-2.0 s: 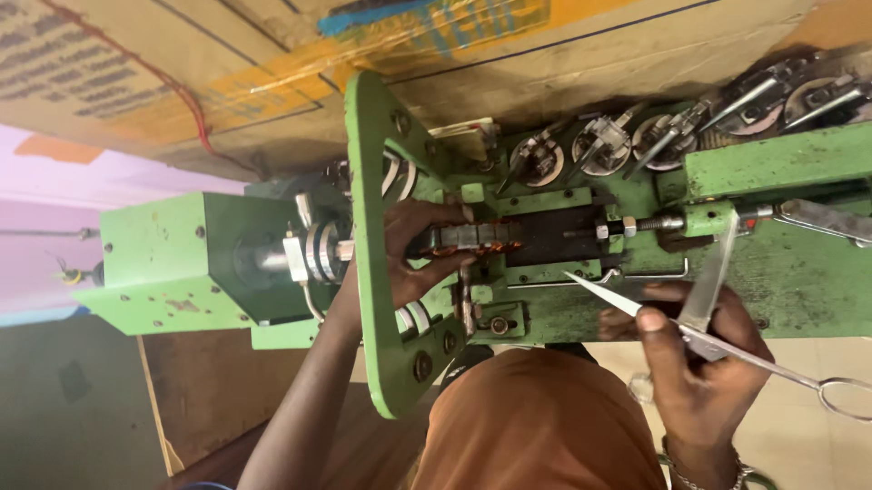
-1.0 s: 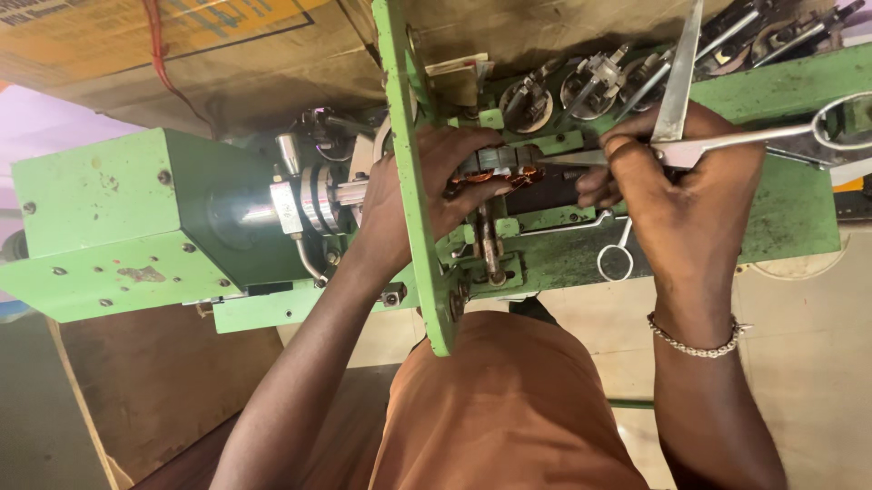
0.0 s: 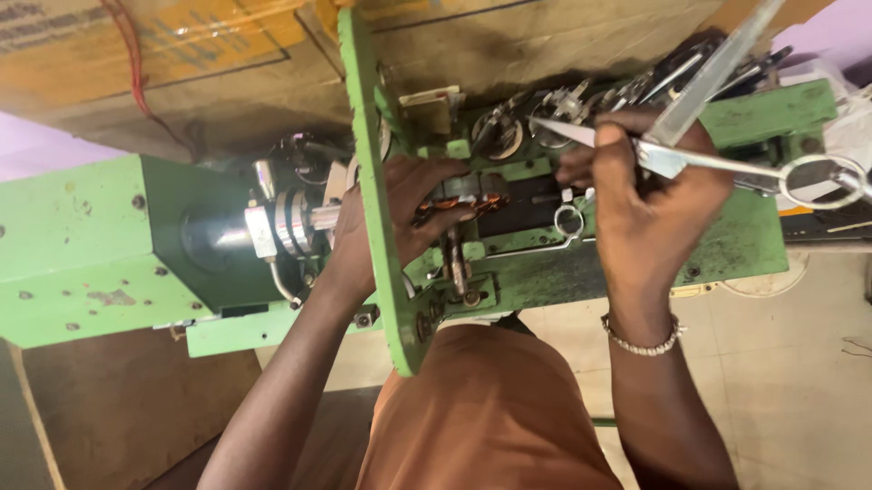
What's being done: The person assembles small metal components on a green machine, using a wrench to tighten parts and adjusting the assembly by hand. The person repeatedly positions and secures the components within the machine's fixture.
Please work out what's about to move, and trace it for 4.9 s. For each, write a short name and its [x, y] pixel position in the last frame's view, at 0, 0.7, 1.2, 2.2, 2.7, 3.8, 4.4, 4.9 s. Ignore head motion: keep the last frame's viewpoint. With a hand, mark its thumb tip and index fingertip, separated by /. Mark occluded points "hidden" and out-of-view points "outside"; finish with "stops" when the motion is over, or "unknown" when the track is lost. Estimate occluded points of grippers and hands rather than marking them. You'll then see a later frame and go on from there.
steel scissors: [659, 158] [705, 159] [701, 126] [636, 241] [649, 236] stops
round stator with copper windings: [461, 195] [472, 181] [474, 178] [460, 175] [466, 181] [464, 188] [464, 185] [469, 192]
left hand: [470, 215]/[456, 165] [467, 207]/[457, 156] [465, 202]/[463, 156] [466, 200]/[425, 163] [473, 208]/[440, 168] [484, 210]/[435, 143] stops
right hand: [606, 132]/[602, 126] [658, 138]/[641, 134] [662, 137]/[644, 140] [649, 252]/[639, 232] [536, 145]/[517, 143] [483, 176]/[474, 176] [483, 160]/[475, 163] [488, 173]/[476, 164]

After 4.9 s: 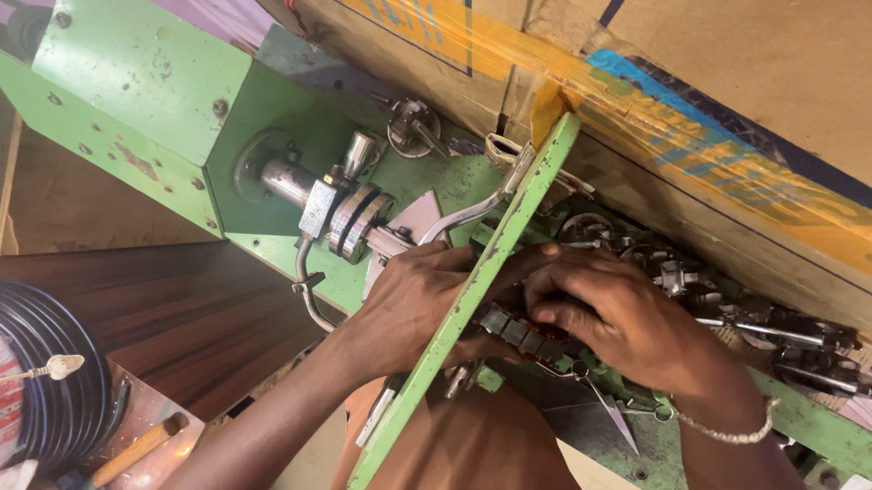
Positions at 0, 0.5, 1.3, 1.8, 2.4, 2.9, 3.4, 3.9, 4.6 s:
round stator with copper windings: [512, 329] [515, 331] [524, 335] [533, 340] [531, 342] [534, 341] [508, 333] [506, 332] [493, 328]
left hand: [512, 361]/[525, 264] [507, 359]/[532, 287] [505, 357]/[521, 304] [516, 346]/[552, 334] [502, 338]/[557, 331] [502, 341]/[556, 335] [507, 360]/[545, 318] [492, 347]/[547, 319] [489, 351]/[537, 322]
right hand: [543, 321]/[539, 298] [568, 315]/[566, 291] [560, 328]/[570, 323] [563, 341]/[569, 340] [572, 344]/[588, 346] [558, 327]/[575, 324] [541, 352]/[557, 343] [552, 343]/[565, 341] [539, 341]/[551, 340]

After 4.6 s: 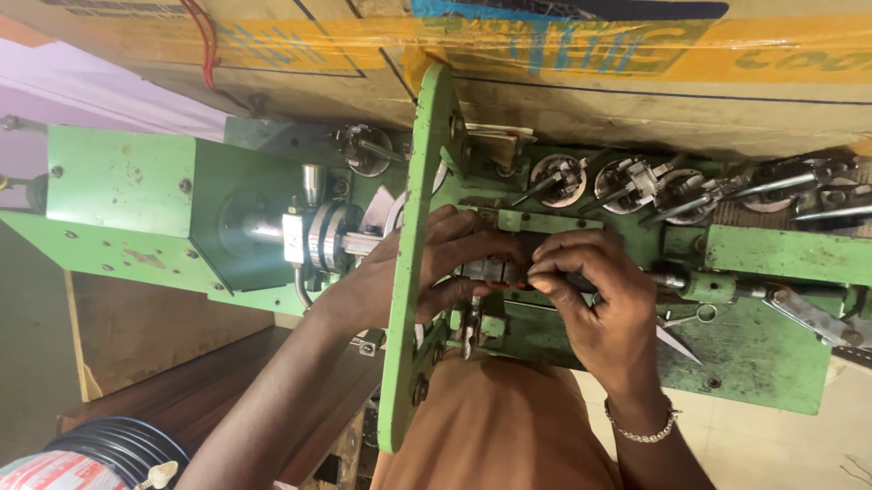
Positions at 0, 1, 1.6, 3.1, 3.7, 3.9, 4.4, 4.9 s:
round stator with copper windings: [485, 271] [488, 274] [482, 274] [480, 272] [501, 276] [507, 277] [517, 271] [496, 274]
left hand: [491, 293]/[521, 249] [494, 301]/[521, 258] [487, 305]/[516, 252] [479, 324]/[510, 259] [488, 294]/[513, 254] [480, 292]/[516, 254] [491, 288]/[513, 240] [490, 292]/[510, 247]
right hand: [537, 271]/[547, 265] [531, 274]/[543, 266] [531, 273]/[544, 268] [532, 291]/[539, 288] [525, 292]/[537, 288] [524, 297]/[535, 293] [517, 318]/[529, 321] [570, 346]/[580, 327]

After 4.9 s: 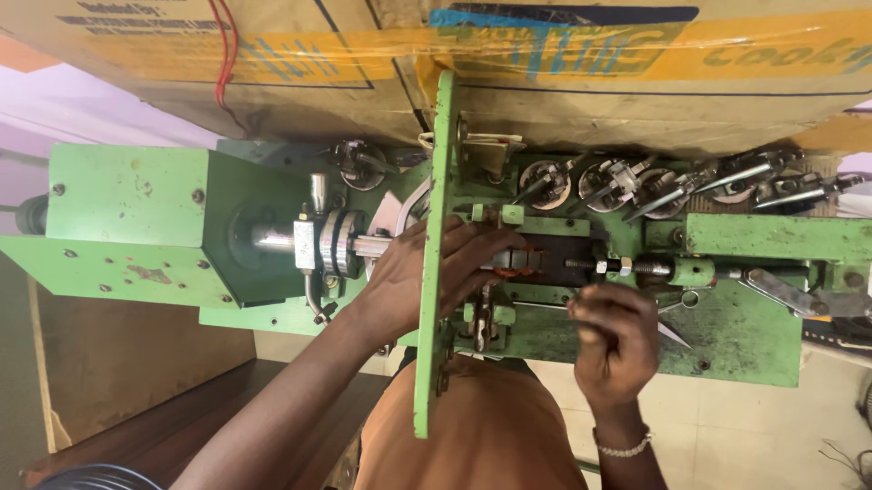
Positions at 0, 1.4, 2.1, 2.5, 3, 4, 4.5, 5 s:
round stator with copper windings: [501, 260] [490, 256] [500, 258] [497, 253] [497, 254] [481, 257] [488, 256] [487, 253]
left hand: [496, 278]/[512, 234] [489, 301]/[507, 233] [511, 280]/[507, 231] [502, 277]/[498, 236] [499, 280]/[491, 234] [492, 284]/[492, 234] [500, 284]/[489, 218] [500, 278]/[490, 227]
right hand: [571, 323]/[578, 305] [539, 275]/[547, 276] [530, 278]/[541, 272] [525, 277]/[538, 273] [521, 283]/[532, 275] [519, 242]/[523, 233] [516, 228]/[519, 213] [516, 245]/[519, 242]

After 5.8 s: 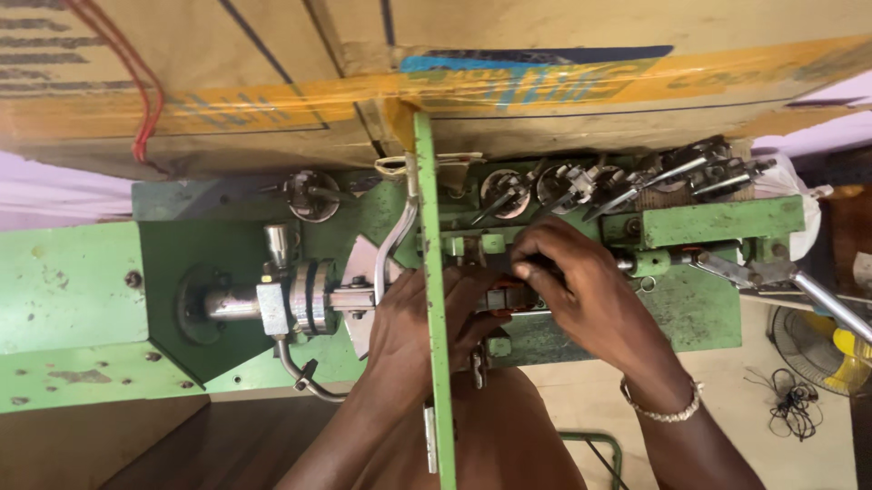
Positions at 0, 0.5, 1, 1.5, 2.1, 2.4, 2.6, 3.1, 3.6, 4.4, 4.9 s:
round stator with copper windings: [496, 298] [493, 300] [487, 293] [491, 294] [502, 305] [495, 304] [493, 308] [494, 300] [506, 316] [491, 302] [334, 408]
left hand: [502, 318]/[494, 274] [504, 326]/[494, 272] [498, 320]/[490, 279] [485, 317]/[488, 279] [486, 327]/[509, 274] [491, 332]/[513, 260] [483, 333]/[520, 265] [477, 320]/[527, 274] [446, 352]/[540, 278] [471, 344]/[526, 278] [274, 454]/[235, 425]
right hand: [517, 270]/[523, 260] [504, 248]/[511, 244] [504, 246]/[507, 247] [558, 217]/[549, 221] [551, 329]/[546, 315] [509, 327]/[518, 319] [507, 325]/[511, 320] [521, 324]/[523, 308] [511, 324]/[518, 315] [471, 353]/[484, 344] [532, 339]/[536, 329]

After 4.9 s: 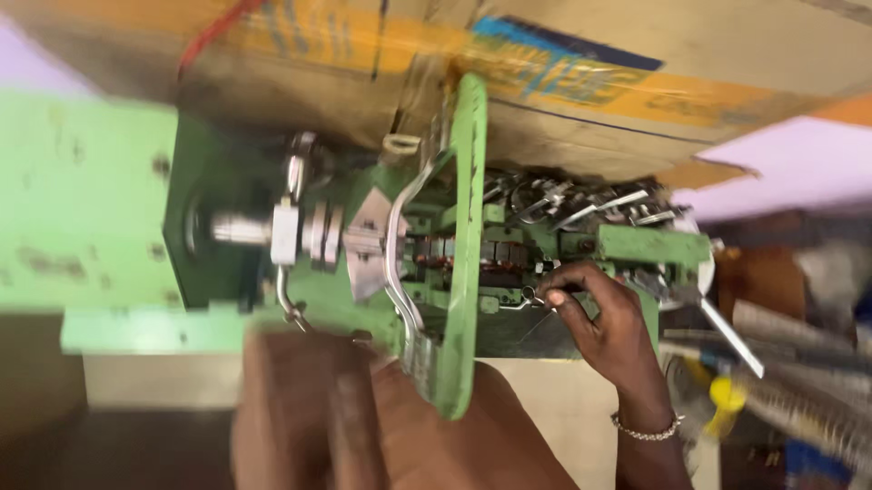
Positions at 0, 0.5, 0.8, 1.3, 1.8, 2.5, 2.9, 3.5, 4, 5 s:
round stator with copper windings: [480, 253] [495, 275] [502, 269] [506, 266] [504, 261] [510, 265] [504, 265] [505, 260] [500, 265] [494, 262]
left hand: [411, 299]/[395, 261] [537, 307]/[532, 288] [531, 300]/[521, 295] [532, 293]/[520, 287] [529, 286]/[514, 282] [541, 289]/[513, 248] [543, 282]/[522, 246] [530, 285]/[511, 250] [522, 283]/[488, 247] [516, 281]/[481, 242]
right hand: [551, 296]/[554, 288] [551, 284]/[553, 268] [544, 267]/[544, 253] [535, 250]/[529, 243] [518, 232]/[512, 229] [516, 227]/[508, 215] [515, 224]/[511, 214] [539, 196]/[536, 199] [537, 212]/[509, 202] [516, 232]/[519, 229]

